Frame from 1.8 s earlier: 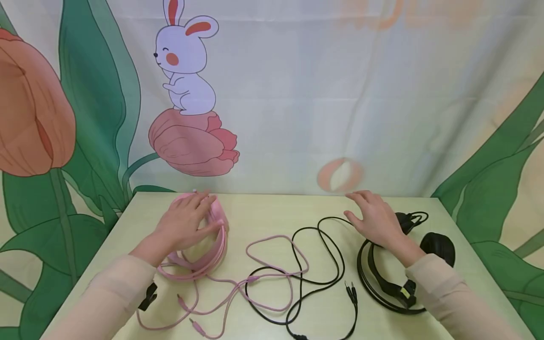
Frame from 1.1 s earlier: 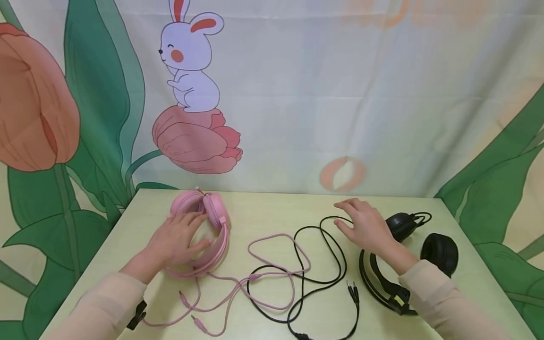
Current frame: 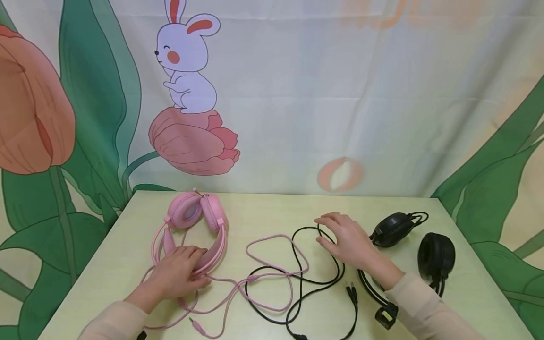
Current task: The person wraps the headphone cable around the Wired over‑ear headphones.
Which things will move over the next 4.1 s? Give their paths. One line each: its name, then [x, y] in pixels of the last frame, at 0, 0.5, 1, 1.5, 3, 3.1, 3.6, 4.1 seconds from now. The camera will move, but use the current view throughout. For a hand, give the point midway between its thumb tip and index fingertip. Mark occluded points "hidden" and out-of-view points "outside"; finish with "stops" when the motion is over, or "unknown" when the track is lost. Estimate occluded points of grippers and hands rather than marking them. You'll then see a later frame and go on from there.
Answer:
pink wired over-ear headphones: [192, 230] [192, 231] [191, 231] [191, 228] [193, 207] [194, 206] [200, 210] [211, 211]
left hand: [210, 254] [204, 260] [202, 259] [200, 254] [195, 212] [196, 206] [191, 202] [192, 200]
right hand: [306, 222] [300, 227] [294, 234] stops

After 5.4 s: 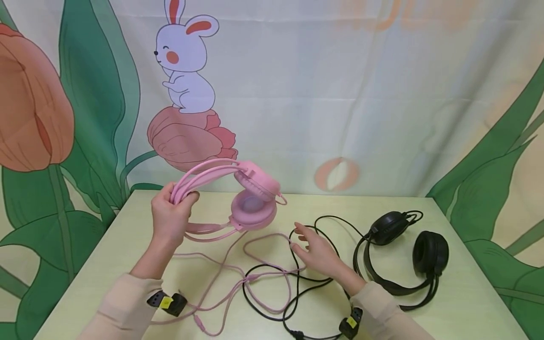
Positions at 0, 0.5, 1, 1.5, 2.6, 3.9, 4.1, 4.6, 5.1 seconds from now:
pink wired over-ear headphones: [230, 196] [239, 192] [247, 188] [252, 184] [239, 177] [252, 194] [256, 196] [263, 204] [271, 210]
left hand: [195, 192] [200, 188] [205, 186] [208, 186] [199, 183] [215, 194] [218, 195] [229, 199] [239, 202]
right hand: [285, 226] [270, 224] [267, 220] [260, 221] [289, 220] [294, 217] [290, 212] [291, 201] [286, 196]

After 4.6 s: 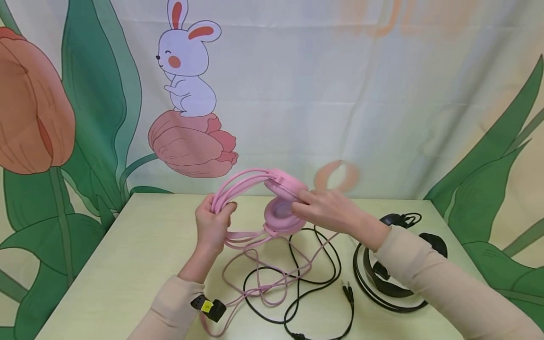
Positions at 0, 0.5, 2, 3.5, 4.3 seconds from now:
pink wired over-ear headphones: [264, 206] [272, 212] [276, 222] [267, 236] [280, 242]
left hand: [230, 201] [239, 205] [241, 209] [227, 214] [232, 220]
right hand: [291, 203] [287, 198] [295, 198] [309, 187] [296, 178]

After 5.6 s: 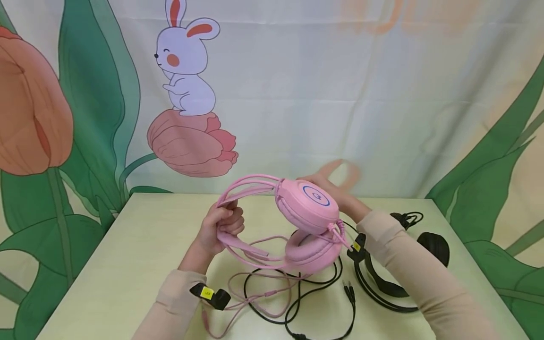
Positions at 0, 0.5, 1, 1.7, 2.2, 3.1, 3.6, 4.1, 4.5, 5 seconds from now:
pink wired over-ear headphones: [287, 224] [286, 205] [280, 191] [259, 190] [240, 188] [243, 190] [244, 184] [244, 192] [249, 198] [262, 210]
left hand: [229, 210] [227, 203] [224, 197] [209, 193] [199, 194] [203, 190] [203, 186] [209, 190] [217, 192] [230, 199]

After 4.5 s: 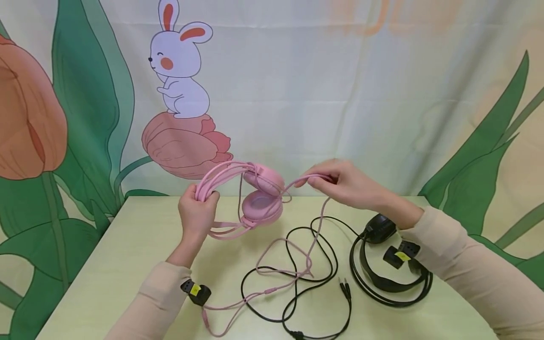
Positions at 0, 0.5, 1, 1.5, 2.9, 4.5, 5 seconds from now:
pink wired over-ear headphones: [245, 198] [257, 210] [255, 214] [251, 213] [253, 225] [288, 244] [289, 212]
left hand: [212, 193] [226, 199] [228, 203] [225, 203] [224, 211] [235, 217] [228, 209]
right hand: [294, 184] [306, 167] [320, 156] [330, 148] [329, 150] [302, 192] unknown

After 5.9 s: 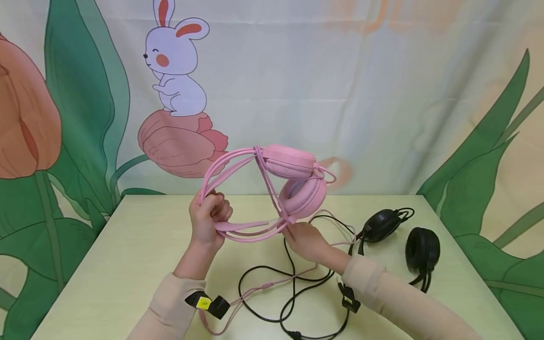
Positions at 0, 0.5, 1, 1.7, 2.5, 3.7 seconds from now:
pink wired over-ear headphones: [268, 192] [261, 194] [257, 194] [248, 196] [238, 198] [258, 212]
left hand: [217, 199] [213, 199] [211, 197] [208, 198] [201, 200] [222, 204]
right hand: [275, 223] [273, 231] [278, 236] [284, 233] [301, 226] [301, 187]

